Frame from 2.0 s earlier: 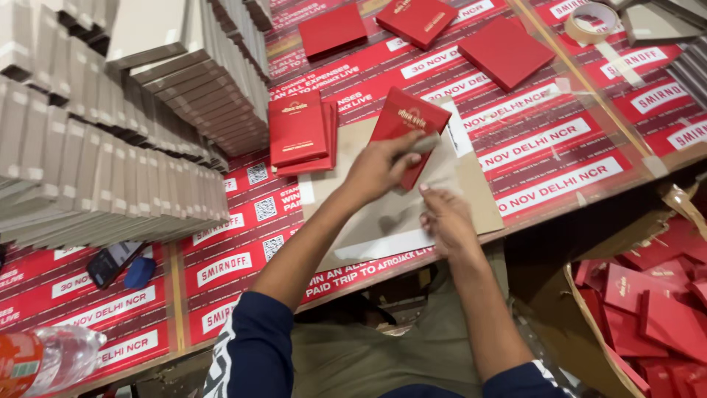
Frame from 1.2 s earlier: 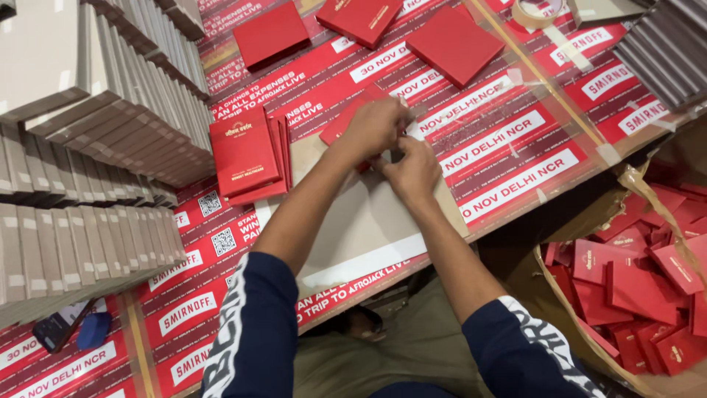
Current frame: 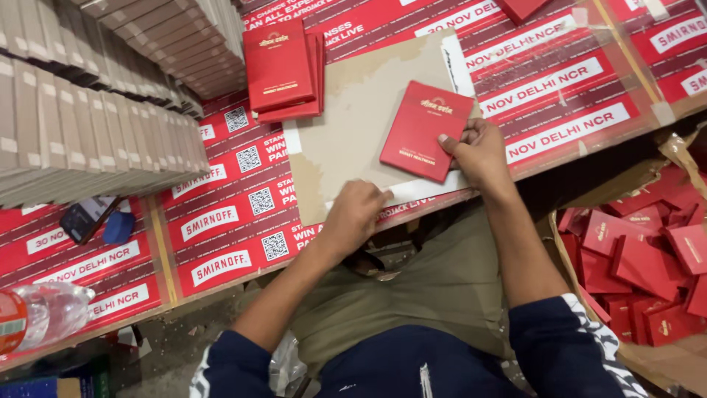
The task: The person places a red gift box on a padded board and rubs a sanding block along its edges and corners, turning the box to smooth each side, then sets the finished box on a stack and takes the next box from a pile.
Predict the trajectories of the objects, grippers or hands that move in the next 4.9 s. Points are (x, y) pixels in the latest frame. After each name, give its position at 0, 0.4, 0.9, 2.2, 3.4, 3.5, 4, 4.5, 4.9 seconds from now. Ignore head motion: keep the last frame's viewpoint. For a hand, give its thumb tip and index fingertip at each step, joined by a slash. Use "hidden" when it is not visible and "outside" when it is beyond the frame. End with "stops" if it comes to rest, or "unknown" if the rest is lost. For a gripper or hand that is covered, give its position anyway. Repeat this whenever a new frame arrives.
red gift box: (426, 130) (424, 122) (424, 149) (422, 148) (429, 147) (422, 138) (418, 137) (429, 157) (432, 124)
flat grey sanding tool: (359, 202) (402, 153) (347, 131) (352, 145) (344, 147) (359, 132) (385, 193) (396, 127) (348, 185)
left hand: (381, 210)/(393, 196) (400, 167)/(403, 147) (343, 140)/(345, 119) (413, 175)/(409, 143) (343, 158)/(344, 144) (347, 156)/(360, 120) (381, 201)/(404, 178) (395, 132)/(407, 123) (351, 199)/(371, 182)
right hand: (442, 137)/(451, 128) (438, 133)/(447, 125) (442, 152)/(449, 143) (411, 157)/(447, 112) (417, 204)/(446, 158) (411, 197)/(441, 152) (400, 209)/(434, 150) (454, 202)/(460, 145) (412, 172)/(463, 126)

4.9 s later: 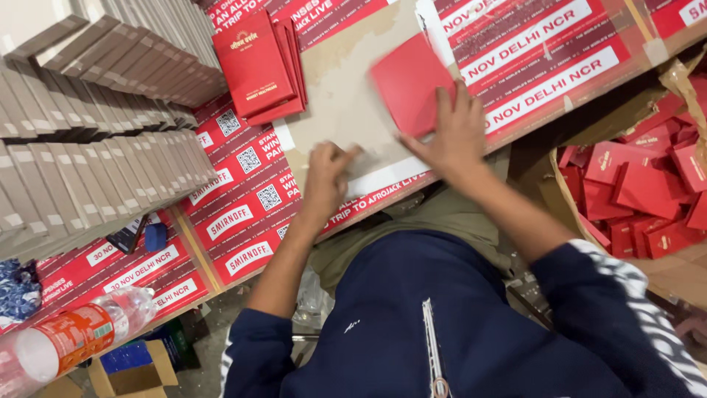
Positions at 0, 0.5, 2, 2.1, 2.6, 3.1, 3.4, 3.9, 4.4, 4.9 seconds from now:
red gift box: (413, 85) (411, 63) (419, 83) (419, 83) (418, 80) (431, 64) (431, 67) (421, 53) (416, 115) (412, 110)
flat grey sanding tool: (340, 158) (356, 78) (376, 139) (387, 127) (378, 73) (392, 102) (403, 53) (355, 32) (404, 70) (439, 154)
left hand: (345, 172)/(361, 153) (350, 88)/(360, 65) (388, 147)/(403, 133) (383, 131)/(404, 121) (382, 77)/(398, 64) (388, 103)/(410, 89) (391, 58)/(411, 44) (355, 49)/(357, 19) (396, 81)/(410, 60) (427, 168)/(438, 152)
right hand: (400, 137)/(444, 83) (412, 112)/(403, 28) (406, 140)/(426, 75) (400, 140)/(427, 76) (398, 137)/(428, 73) (398, 138)/(437, 65) (399, 137)/(434, 68) (386, 86)/(429, 28) (431, 132)/(473, 93) (427, 157)/(469, 132)

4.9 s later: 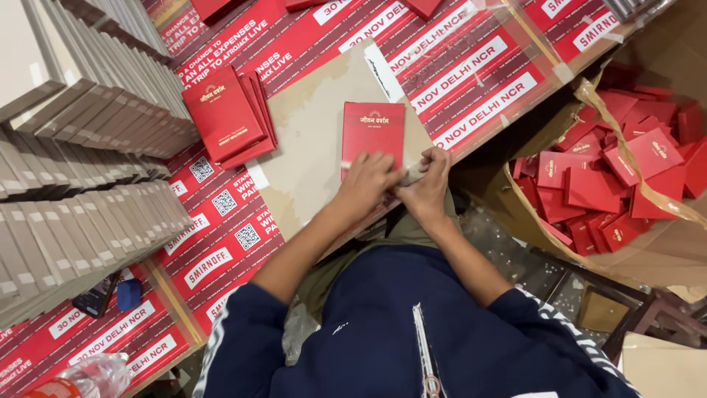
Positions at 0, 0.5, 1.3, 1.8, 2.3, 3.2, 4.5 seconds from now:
red gift box: (372, 140) (373, 134) (363, 131) (370, 130) (362, 127) (354, 132) (350, 138)
flat grey sanding tool: (402, 177) (392, 115) (323, 93) (368, 98) (334, 181) (330, 179) (289, 163)
left hand: (393, 191)/(400, 175) (384, 126)/(398, 109) (337, 106)/(322, 79) (362, 111)/(371, 95) (336, 184)/(349, 174) (319, 189)/(332, 174) (295, 172)/(286, 151)
right hand: (392, 181)/(426, 155) (382, 179)/(414, 141) (369, 176)/(382, 153) (378, 175)/(384, 151) (373, 173)/(383, 151) (352, 178)/(349, 138) (393, 155)/(383, 141)

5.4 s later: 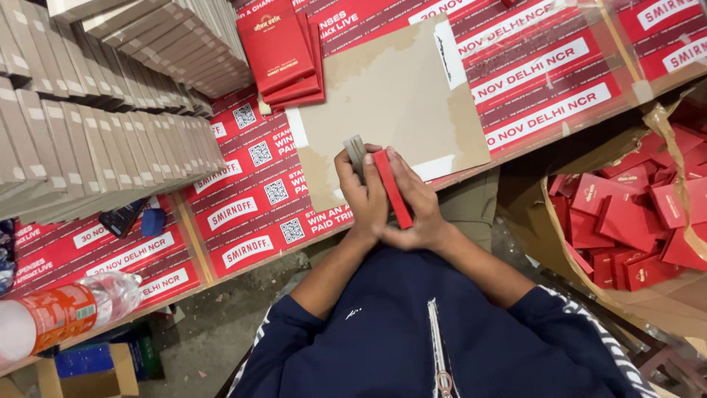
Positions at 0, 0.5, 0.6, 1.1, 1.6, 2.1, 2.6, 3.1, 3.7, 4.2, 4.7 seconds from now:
red gift box: (392, 189) (391, 169) (395, 160) (372, 168) (374, 160) (506, 182) hidden hidden hidden hidden hidden
red gift box: (275, 43) (275, 43) (275, 43) (275, 43) (275, 43) (275, 43) (275, 43) (275, 43) (388, 90) (435, 118) (433, 117)
flat grey sanding tool: (356, 156) (358, 154) (365, 144) (338, 143) (407, 196) (331, 147) (339, 151) (339, 144) (336, 141) (393, 99) (391, 85)
left hand: (370, 156)/(365, 146) (368, 155)/(360, 142) (366, 151)/(358, 133) (330, 167)/(335, 134) (392, 216)/(408, 184) (327, 166)/(325, 131) (330, 166)/(334, 141) (334, 161)/(333, 136) (331, 155)/(327, 136) (406, 102)/(418, 88) (389, 107)/(386, 85)
right hand: (376, 224)/(395, 158) (393, 174)/(396, 154) (397, 165)/(399, 150) (376, 180)/(377, 154) (375, 169)/(379, 145) (522, 171)/(558, 156) (526, 118)/(542, 119) (384, 1)/outside (422, 102)/(437, 97) (450, 140)/(473, 139) (444, 133)/(458, 128)

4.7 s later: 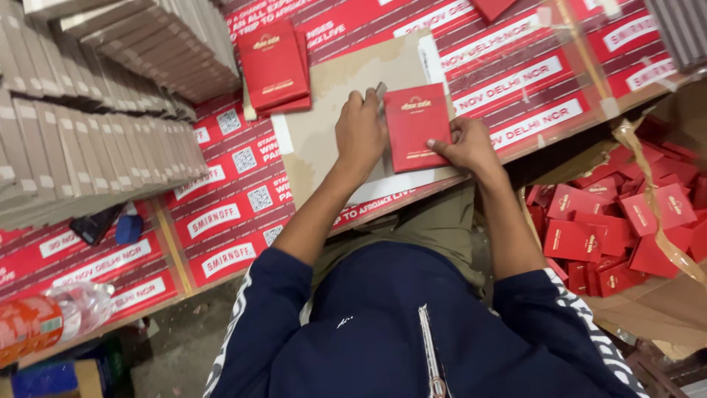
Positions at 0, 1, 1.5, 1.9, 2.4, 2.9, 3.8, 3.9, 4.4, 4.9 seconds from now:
red gift box: (419, 127) (395, 120) (386, 126) (383, 124) (417, 102) (394, 120) (398, 116) (398, 113) (397, 102) (396, 111)
flat grey sanding tool: (378, 95) (345, 109) (352, 104) (332, 174) (373, 106) (390, 75) (368, 140) (358, 173) (405, 156) (348, 96)
left hand: (375, 117)/(373, 95) (340, 118)/(341, 112) (357, 108)/(367, 98) (347, 178)/(356, 170) (370, 119)/(368, 103) (385, 96)/(382, 82) (359, 143)/(375, 136) (366, 174)/(377, 173) (402, 165)/(406, 150) (347, 105)/(353, 87)
right hand: (429, 143)/(442, 138) (385, 155)/(384, 156) (392, 159)/(393, 87) (389, 156)/(395, 93) (433, 80)/(435, 68) (405, 120)/(412, 109) (418, 109)/(421, 103) (417, 108)/(421, 103) (418, 103)/(422, 99) (417, 105)/(415, 100)

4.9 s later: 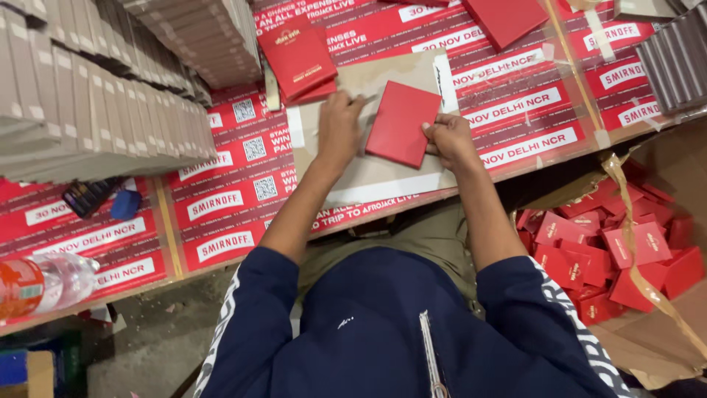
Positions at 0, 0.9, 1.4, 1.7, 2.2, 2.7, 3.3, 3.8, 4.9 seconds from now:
red gift box: (403, 124) (404, 128) (394, 124) (389, 131) (386, 146) (382, 147) (378, 142) (381, 140) (390, 130)
flat grey sanding tool: (359, 104) (397, 83) (376, 186) (347, 114) (385, 132) (375, 111) (358, 164) (380, 215) (392, 125)
left hand: (357, 113)/(365, 96) (397, 99)/(404, 82) (383, 195)/(395, 191) (341, 127)/(349, 113) (379, 142)/(393, 137) (383, 114)/(393, 98) (349, 173)/(370, 165) (385, 215)/(391, 196) (390, 156)/(390, 115)
right hand: (422, 122)/(421, 118) (449, 104)/(415, 121) (422, 111)/(414, 116) (407, 158)/(401, 144) (399, 206)/(393, 173) (395, 204)/(387, 174) (395, 202)/(385, 170) (405, 203)/(392, 168) (396, 162)/(400, 158)

